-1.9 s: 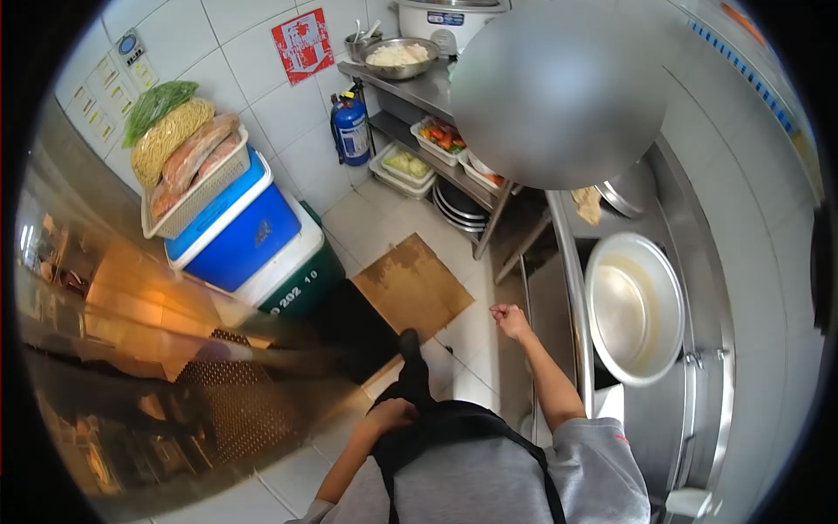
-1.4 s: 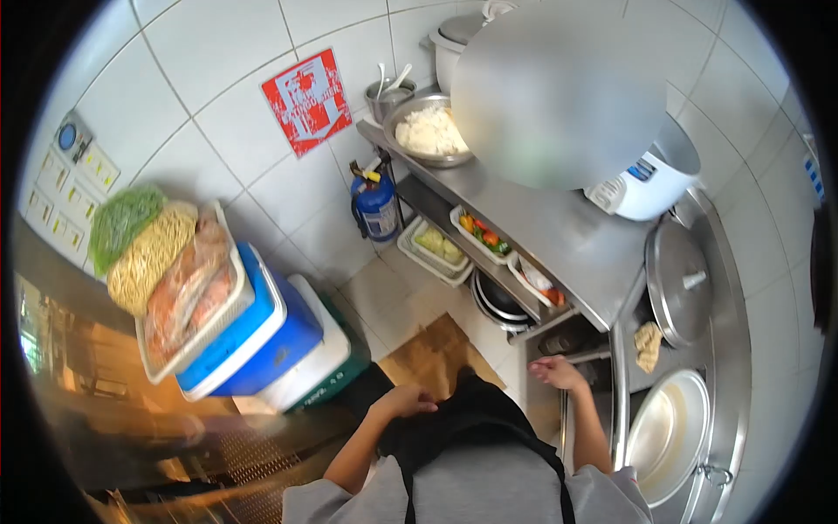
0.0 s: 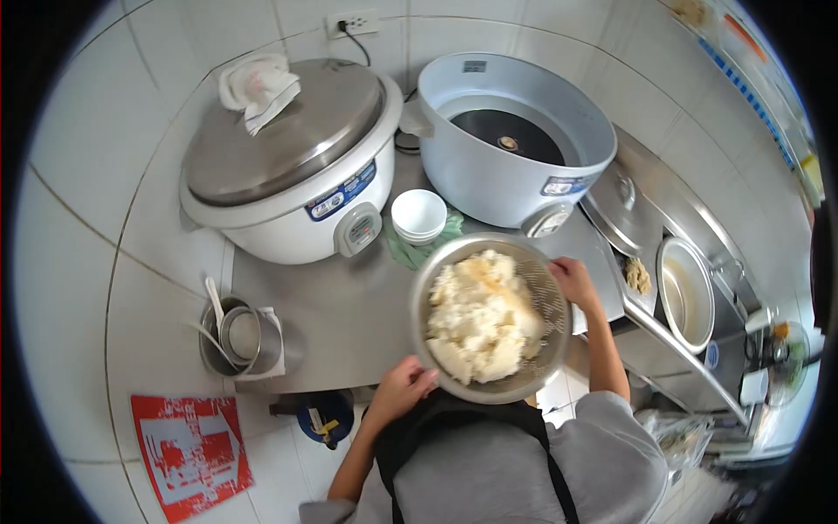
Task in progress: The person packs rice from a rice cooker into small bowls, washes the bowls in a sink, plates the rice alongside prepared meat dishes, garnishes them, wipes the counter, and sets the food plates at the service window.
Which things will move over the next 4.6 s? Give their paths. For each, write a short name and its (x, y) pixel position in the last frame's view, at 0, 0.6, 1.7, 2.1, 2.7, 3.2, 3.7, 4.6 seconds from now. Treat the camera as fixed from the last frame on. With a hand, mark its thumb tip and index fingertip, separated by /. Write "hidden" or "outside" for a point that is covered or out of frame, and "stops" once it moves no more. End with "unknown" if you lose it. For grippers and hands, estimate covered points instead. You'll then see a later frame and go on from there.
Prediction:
metal strainer of rice clumps: (491, 317) (580, 304) (584, 284) stops
white rice paddle: (215, 304) (215, 304) (235, 313) (196, 137) (224, 68) (671, 64) (643, 158) (644, 130)
steel rice cooker lid: (285, 131) (285, 131) (285, 131) (284, 171) (293, 119) (644, 138) (633, 210) (614, 220)
white cloth: (259, 89) (259, 89) (259, 89) (279, 142) (276, 75) (689, 91) (649, 197) (613, 199)
small round metal bowl: (241, 334) (241, 334) (241, 334) (247, 350) (270, 349) (264, 349) (260, 353) (248, 344)
left hand: (436, 374)/(428, 377) (538, 362)/(534, 360) (234, 372)/(232, 373) (250, 346)/(243, 339) (256, 346)/(249, 335) (250, 346)/(244, 333) (238, 351)/(232, 349) (229, 352)/(217, 342)
right hand: (553, 266)/(552, 264) (619, 259)/(616, 254) (241, 302)/(234, 297) (234, 134)/(237, 127) (257, 80)/(256, 69) (684, 96)/(684, 73) (652, 182)/(653, 165) (647, 150)/(645, 138)

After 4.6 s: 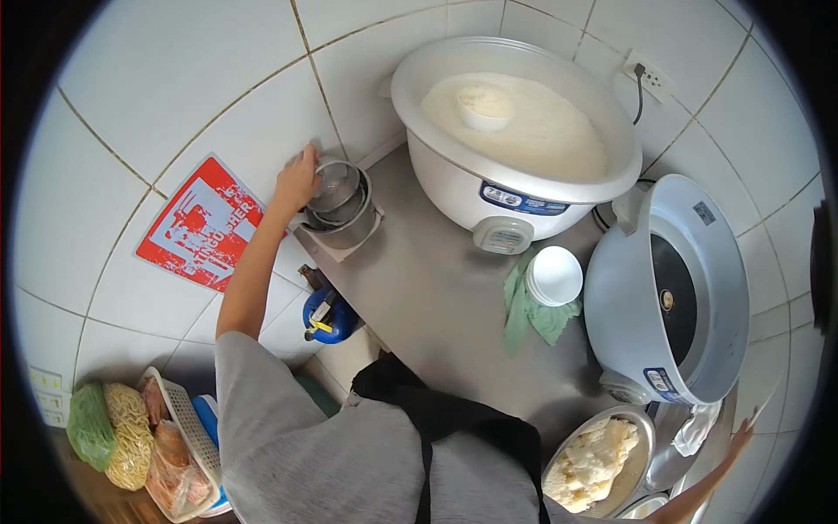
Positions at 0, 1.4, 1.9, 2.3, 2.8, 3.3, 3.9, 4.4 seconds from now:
white rice paddle: (763, 402) (570, 87) (510, 72) (473, 68) (499, 62) (523, 67) (627, 128) (577, 370)
small white bowl of rice: (484, 107) (484, 107) (484, 107) (485, 109) (487, 110) (490, 109) (543, 187) (517, 371)
small round metal bowl: (334, 187) (414, 275) (425, 293) stops
left hand: (314, 176)/(312, 159) (395, 267)/(397, 238) (411, 264)/(409, 245) (424, 51)/(433, 42) (446, 95)/(449, 90) (469, 114)/(471, 95) (512, 202)/(520, 126) (492, 379)/(516, 339)
right hand: (748, 419)/(756, 408) (597, 101)/(598, 96) (506, 83)/(536, 98) (476, 104)/(504, 77) (495, 79)/(517, 99) (518, 75)/(520, 103) (617, 165)/(596, 219) (565, 382)/(537, 392)

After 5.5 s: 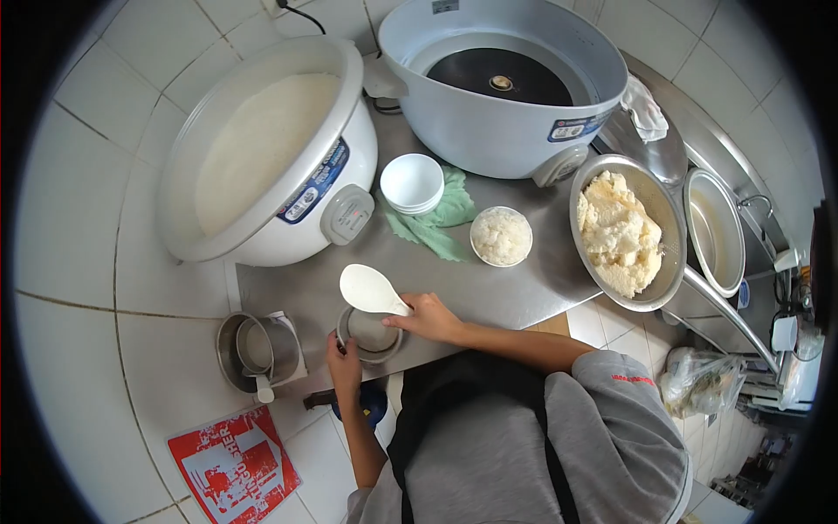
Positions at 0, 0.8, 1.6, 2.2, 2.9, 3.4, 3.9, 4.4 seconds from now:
white rice paddle: (375, 292) (274, 76) (226, 99) (207, 117) (300, 101) (247, 107) (195, 179) (272, 90)
small round metal bowl: (371, 334) (261, 351) (258, 324) (252, 315) (257, 345) (173, 327) (148, 321) (133, 296)
left hand: (352, 338)/(343, 331) (255, 369)/(237, 364) (262, 356)/(238, 338) (263, 348)/(230, 324) (263, 374)/(236, 354) (185, 362)/(166, 344) (155, 355)/(143, 339) (137, 326)/(129, 304)
right hand: (388, 322)/(395, 309) (286, 56)/(275, 59) (240, 81)/(228, 90) (219, 96)/(217, 103) (309, 84)/(305, 85) (251, 124)/(247, 123) (198, 164)/(196, 173) (282, 70)/(279, 77)

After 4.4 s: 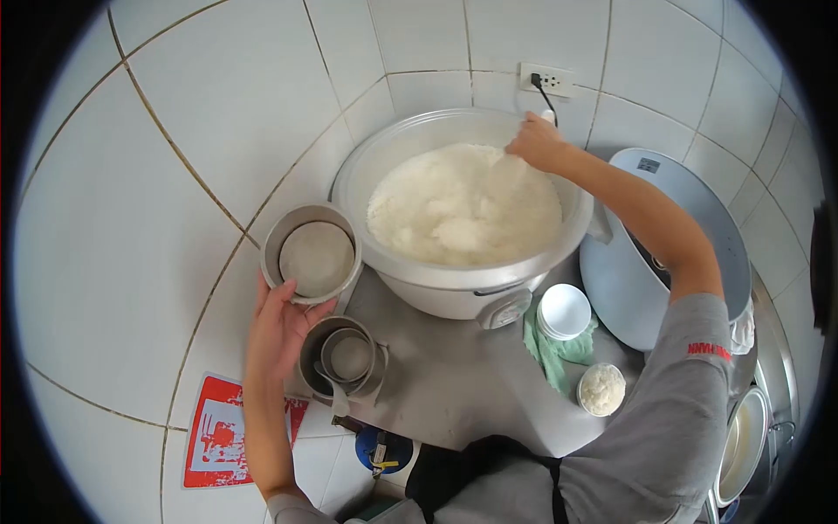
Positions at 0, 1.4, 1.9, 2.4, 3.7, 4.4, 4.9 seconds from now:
white rice paddle: (508, 162) (495, 216) (493, 205) (442, 155) (461, 135) (448, 116) (529, 174)
small round metal bowl: (312, 255) (334, 211) (381, 187) (430, 190) (424, 190) (427, 147) (403, 160)
left hand: (291, 282)/(288, 251) (313, 225)/(304, 201) (371, 192)/(349, 168) (414, 186)/(409, 177) (410, 187)/(403, 179) (386, 149)/(408, 145) (364, 156)/(402, 144)
right hand: (526, 153)/(518, 155) (512, 220)/(501, 212) (512, 207)/(517, 213) (484, 143)/(461, 134) (491, 130)/(485, 126) (467, 143)/(452, 129) (537, 170)/(530, 171)

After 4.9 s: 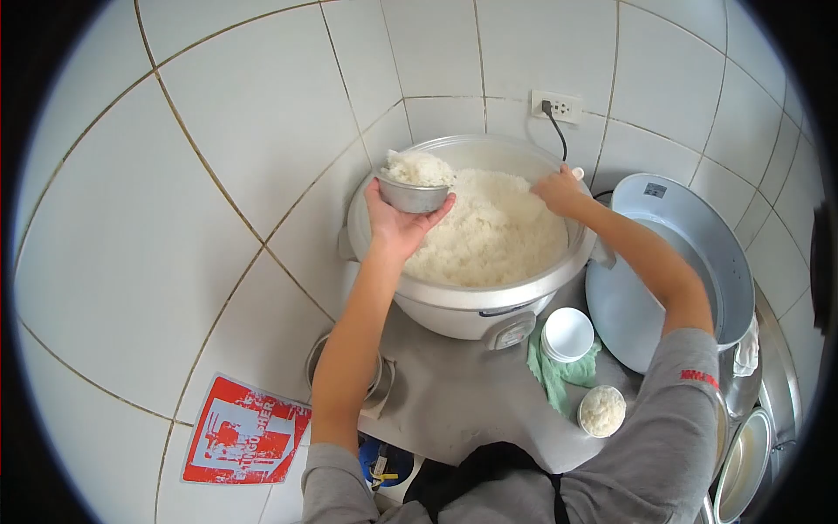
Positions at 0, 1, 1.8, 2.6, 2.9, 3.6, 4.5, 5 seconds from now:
white rice paddle: (537, 200) (448, 179) (454, 171) (453, 160) (436, 164) (444, 174) (439, 168) (446, 186)
small round metal bowl: (416, 185) (429, 201) (427, 197) (444, 206) (429, 200) (432, 195) (436, 195) (426, 197)
left hand: (380, 179)/(416, 169) (391, 190)/(428, 182) (391, 188)/(422, 179) (401, 189)/(442, 185) (387, 186)/(426, 173) (384, 185)/(399, 164) (386, 180)/(417, 164) (377, 190)/(372, 176)
right hand: (545, 197)/(538, 197) (479, 190)/(460, 174) (492, 181)/(484, 184) (470, 158)/(468, 171) (469, 168)/(461, 170) (471, 194)/(460, 185) (465, 181)/(456, 176) (468, 202)/(457, 205)

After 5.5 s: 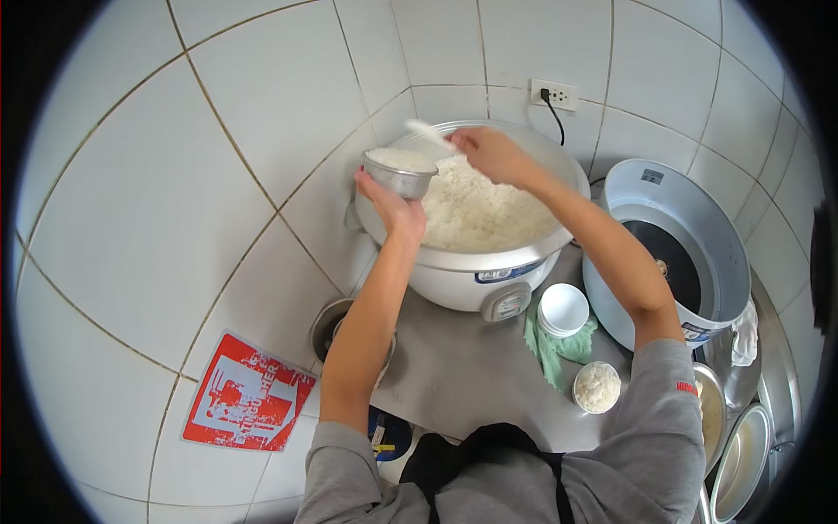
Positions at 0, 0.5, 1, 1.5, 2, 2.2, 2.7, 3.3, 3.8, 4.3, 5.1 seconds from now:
white rice paddle: (433, 136) (415, 153) (485, 242) (530, 273) (491, 283) (490, 281) (464, 281) (473, 233) (489, 139) (487, 166) (542, 211)
small round metal bowl: (399, 172) (406, 178) (463, 362) (515, 361) (522, 373) stops
small round metal bowl: hidden (343, 340) (343, 340) (343, 340) (354, 339) (354, 339) (342, 342) (349, 334) (344, 316) (344, 305) (333, 308)
left hand: (359, 173)/(369, 160) (365, 175)/(391, 154) (433, 350)/(461, 342) (492, 345)/(501, 340) (330, 319)/(329, 317) (335, 329)/(333, 326) (335, 324)/(330, 315) (338, 332)/(340, 310) (348, 350)/(342, 329) stops
right hand: (452, 146)/(445, 144) (440, 162)/(437, 161) (522, 237)/(511, 249) (562, 274)/(553, 283) (525, 289)/(519, 294) (524, 293)/(517, 293) (498, 291)/(499, 302) (505, 241)/(513, 263) (504, 129)/(497, 128) (505, 159)/(494, 160) (554, 196)/(559, 194)

